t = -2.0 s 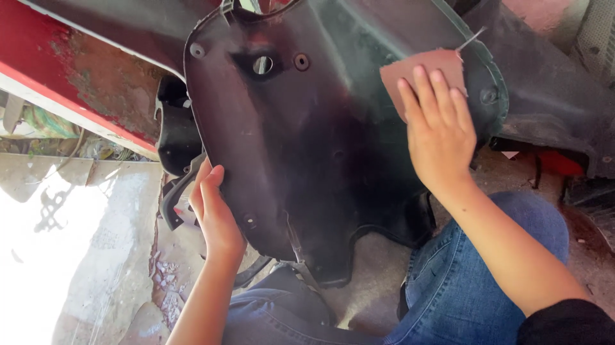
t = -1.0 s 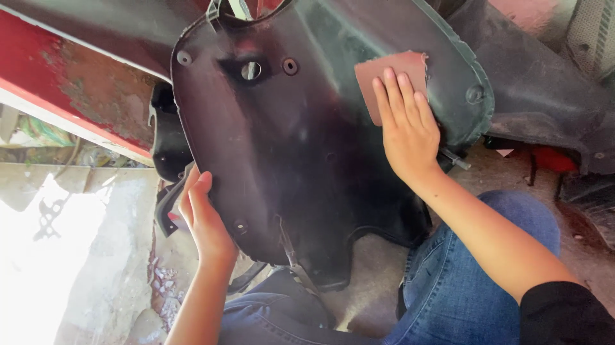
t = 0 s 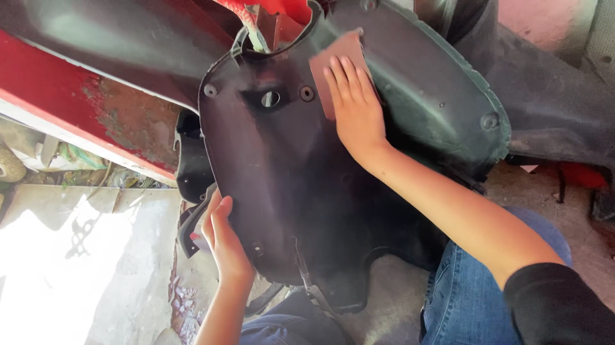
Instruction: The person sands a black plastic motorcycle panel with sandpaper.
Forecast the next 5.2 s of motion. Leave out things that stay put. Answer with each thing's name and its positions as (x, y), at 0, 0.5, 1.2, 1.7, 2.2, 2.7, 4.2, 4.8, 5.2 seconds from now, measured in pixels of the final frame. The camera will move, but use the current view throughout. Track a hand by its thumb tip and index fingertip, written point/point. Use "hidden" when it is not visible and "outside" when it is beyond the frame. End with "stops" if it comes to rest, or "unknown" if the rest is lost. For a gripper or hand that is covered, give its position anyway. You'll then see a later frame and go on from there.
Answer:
black plastic motorcycle panel: (338, 163) (341, 164) (338, 165) (347, 153) (346, 162) (344, 84) (336, 111) (382, 158) (386, 175)
reddish-brown sandpaper sheet: (340, 75) (401, 113) (463, 129) (482, 114) (524, 73) hidden hidden (492, 171) (535, 159)
left hand: (222, 207)/(228, 188) (226, 206)/(235, 183) (216, 206)/(233, 183) (300, 258)/(280, 231) (244, 250)/(225, 239) (144, 120)/(117, 109) (231, 195)/(229, 188) (272, 198)/(275, 199) (246, 220)/(253, 219)
right hand: (348, 93)/(339, 56) (408, 146)/(390, 113) (450, 157)/(470, 121) (467, 143)/(518, 91) (508, 110)/(592, 44) outside unknown

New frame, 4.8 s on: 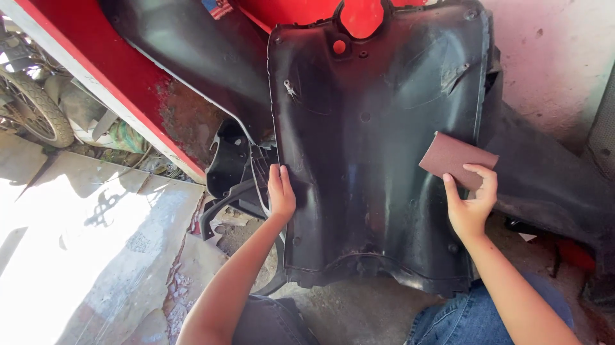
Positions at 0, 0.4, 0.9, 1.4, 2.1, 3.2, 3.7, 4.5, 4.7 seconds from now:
black plastic motorcycle panel: (375, 144) (372, 141) (290, 81) (301, 87) (320, 91) (334, 107) (330, 114) (312, 97) (318, 98)
reddish-brown sandpaper sheet: (458, 161) (483, 141) (397, 53) (385, 60) (378, 87) (369, 112) (364, 114) (335, 125) (336, 133)
left hand: (283, 168)/(284, 172) (260, 164)/(266, 168) (203, 143)/(208, 148) (218, 138)/(215, 136) (236, 142)/(235, 143) (265, 128)/(228, 104) (264, 78)/(234, 65) (232, 61)/(196, 50) (246, 59)/(210, 46)
right hand: (447, 176)/(468, 167) (470, 161)/(500, 151) (393, 72)/(414, 54) (379, 77)/(396, 62) (376, 106)/(384, 77) (371, 123)/(375, 107) (369, 123)/(382, 93) (339, 162)/(348, 122) (334, 157)/(347, 127)

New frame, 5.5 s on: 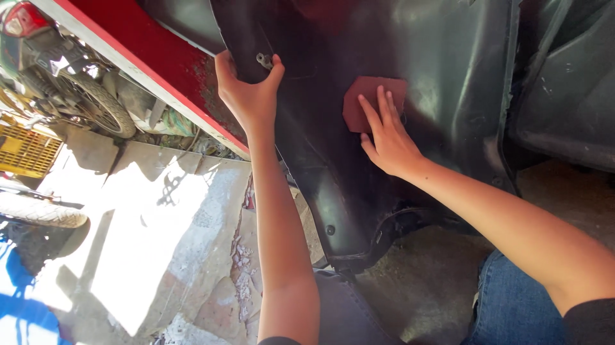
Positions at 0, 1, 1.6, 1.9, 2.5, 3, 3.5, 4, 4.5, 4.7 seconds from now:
reddish-brown sandpaper sheet: (374, 103) (352, 121) (352, 131) (347, 140) (342, 129) (331, 138) (323, 159) (299, 136) (298, 150) (282, 119)
left hand: (276, 55)/(243, 51) (277, 57)/(245, 55) (285, 61)/(248, 55) (282, 59)/(247, 54) (282, 59)/(246, 53) (281, 59)/(247, 55) (223, 68)/(245, 53) (207, 76)/(248, 50) (209, 66)/(247, 49) (213, 63)/(248, 50)
right hand: (366, 138)/(362, 98) (348, 152)/(342, 114) (347, 158)/(350, 126) (349, 166)/(346, 130) (350, 172)/(338, 118) (338, 166)/(331, 125) (327, 177)/(319, 150) (302, 151)/(289, 123) (303, 162)/(290, 134) (289, 146)/(276, 111)

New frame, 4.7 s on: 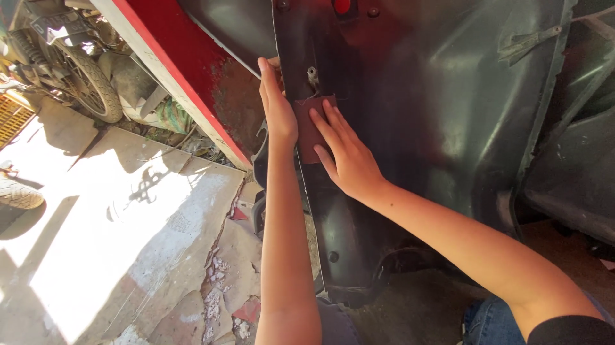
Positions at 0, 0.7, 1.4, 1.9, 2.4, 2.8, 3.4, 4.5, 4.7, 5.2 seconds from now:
reddish-brown sandpaper sheet: (317, 128) (326, 158) (329, 159) (320, 123) (326, 154) (328, 156) (326, 156) (329, 166) (329, 161) (327, 139)
left hand: (261, 63)/(295, 57) (274, 64)/(277, 55) (276, 65)/(278, 53) (278, 63)/(280, 52) (280, 68)/(286, 53) (279, 67)/(289, 51) (277, 64)/(288, 48) (279, 67)/(291, 54) (278, 68)/(293, 57) (278, 70)/(283, 51)
right hand: (318, 156)/(314, 121) (324, 176)/(318, 144) (318, 164)/(345, 136) (316, 135)/(335, 109) (318, 163)/(337, 136) (319, 163)/(337, 136) (321, 166)/(339, 138) (325, 177)/(342, 147) (326, 173)/(345, 143) (322, 150)/(343, 122)

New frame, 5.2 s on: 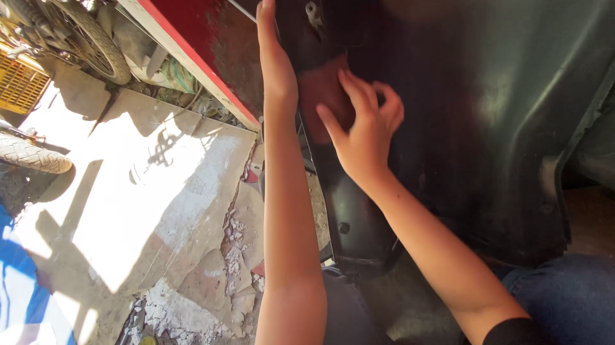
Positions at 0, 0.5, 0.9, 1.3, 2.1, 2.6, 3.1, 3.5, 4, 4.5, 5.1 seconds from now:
black plastic motorcycle panel: (423, 75) (422, 73) (424, 73) (426, 71) (419, 67) (423, 79) (426, 81) (423, 84) (416, 89) (420, 90) (417, 83)
reddish-brown sandpaper sheet: (325, 100) (323, 100) (337, 134) (353, 182) (346, 160) (350, 170) (358, 63) (360, 51) (381, 75) (353, 99) (348, 90)
left hand: (268, 18)/outside (268, 20)/outside (263, 17)/outside (263, 14)/outside (262, 16)/(263, 0) (268, 17)/(265, 4) (268, 20)/(267, 7) (266, 23)/(264, 10) (261, 26)/(258, 13) (264, 21)/(284, 10) (261, 22)/(278, 13)
right hand: (319, 114)/(343, 79) (317, 113)/(342, 81) (333, 148)/(357, 120) (348, 188)/(371, 165) (341, 172)/(365, 147) (340, 183)/(365, 153) (349, 83)/(359, 49) (352, 72)/(356, 34) (365, 100)/(370, 60) (342, 118)/(347, 74) (344, 111)/(347, 66)

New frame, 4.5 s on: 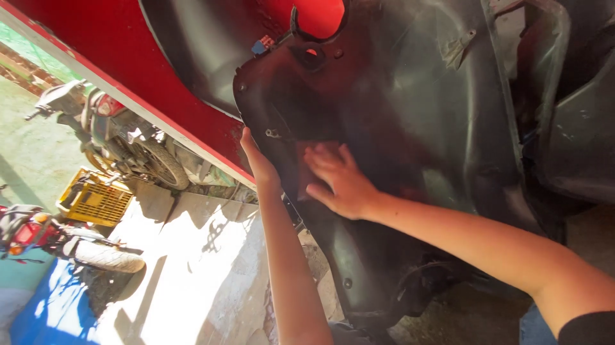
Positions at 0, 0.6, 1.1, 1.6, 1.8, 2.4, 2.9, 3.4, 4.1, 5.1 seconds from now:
black plastic motorcycle panel: (381, 149) (378, 143) (380, 142) (379, 145) (380, 148) (372, 146) (363, 140) stops
reddish-brown sandpaper sheet: (319, 169) (313, 163) (333, 142) (335, 139) (307, 160) (327, 141) (313, 141) (280, 148) (326, 128) (349, 163)
left hand: (243, 130)/(261, 116) (242, 130)/(259, 118) (243, 133)/(252, 120) (242, 132)/(259, 119) (242, 133)/(261, 122) (239, 134)/(251, 120) (239, 134)/(241, 119) (238, 135)/(241, 119) (237, 134)/(240, 120) (239, 130)/(242, 115)
right hand: (312, 185)/(311, 151) (312, 180)/(310, 145) (316, 162)/(318, 133) (316, 161)/(321, 129) (295, 181)/(297, 143) (309, 161)/(315, 129) (303, 162)/(305, 130) (280, 153)/(276, 123) (309, 146)/(315, 119) (336, 186)/(337, 151)

